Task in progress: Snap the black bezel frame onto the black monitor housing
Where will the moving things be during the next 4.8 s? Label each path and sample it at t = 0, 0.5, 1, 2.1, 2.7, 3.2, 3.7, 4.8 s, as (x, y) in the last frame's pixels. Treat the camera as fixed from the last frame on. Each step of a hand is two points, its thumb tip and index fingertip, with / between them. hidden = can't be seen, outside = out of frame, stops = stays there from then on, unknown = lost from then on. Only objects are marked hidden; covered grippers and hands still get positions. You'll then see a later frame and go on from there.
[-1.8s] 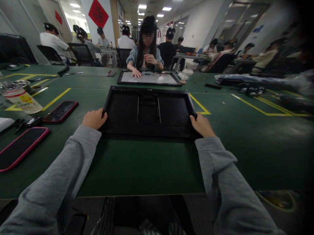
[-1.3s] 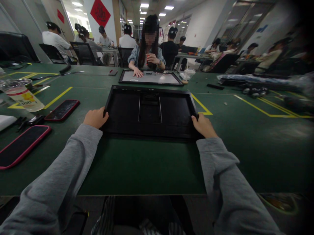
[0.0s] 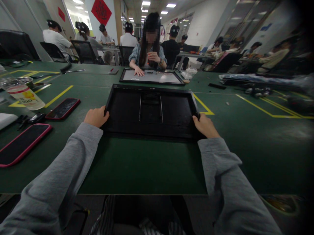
black bezel frame: (151, 112) (151, 111) (151, 111) (151, 111) (151, 111) (151, 111) (151, 111) (157, 95)
left hand: (109, 112)/(105, 109) (109, 112)/(105, 109) (109, 112)/(105, 109) (109, 113)/(105, 109) (109, 112)/(105, 109) (109, 113)/(105, 109) (108, 111)/(105, 109) (103, 103)/(100, 93)
right hand: (194, 117)/(198, 116) (194, 117)/(198, 117) (194, 117)/(198, 117) (193, 117)/(198, 117) (194, 117)/(198, 116) (193, 117)/(198, 117) (196, 117)/(198, 116) (212, 107)/(214, 102)

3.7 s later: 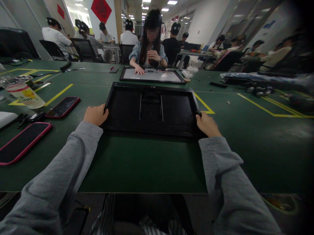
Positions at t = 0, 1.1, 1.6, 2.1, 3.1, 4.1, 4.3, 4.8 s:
black bezel frame: (151, 110) (158, 93) (155, 100) (154, 104) (153, 106) (156, 96) (161, 83) (159, 90)
left hand: (108, 110)/(105, 108) (103, 102)/(100, 92) (106, 105)/(104, 100) (107, 108)/(106, 103) (108, 109)/(106, 106) (104, 104)/(102, 96) (100, 99)/(96, 88) (103, 101)/(100, 91)
right hand: (197, 116)/(199, 115) (213, 106)/(215, 101) (206, 108)/(205, 105) (202, 110)/(201, 108) (200, 111)/(202, 109) (208, 107)/(210, 103) (223, 104)/(225, 98) (218, 105)/(220, 99)

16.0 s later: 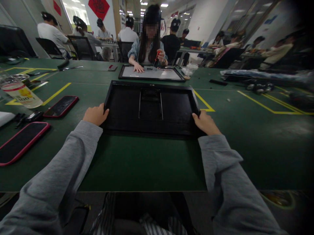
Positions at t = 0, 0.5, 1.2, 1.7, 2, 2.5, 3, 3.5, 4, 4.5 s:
black bezel frame: (151, 108) (151, 108) (153, 105) (156, 93) (153, 102) (152, 107) (151, 108) (151, 108) (159, 85) (155, 98)
left hand: (109, 110)/(103, 107) (109, 110)/(103, 106) (107, 106)/(105, 102) (104, 101)/(99, 91) (106, 105)/(102, 100) (108, 108)/(106, 106) (108, 109)/(105, 106) (108, 109)/(105, 105) (101, 98)/(98, 87) (105, 103)/(103, 97)
right hand: (193, 114)/(199, 114) (195, 114)/(200, 113) (202, 111)/(205, 110) (211, 106)/(214, 101) (202, 109)/(204, 106) (199, 112)/(203, 111) (197, 114)/(201, 112) (197, 113)/(200, 113) (220, 104)/(224, 99) unknown

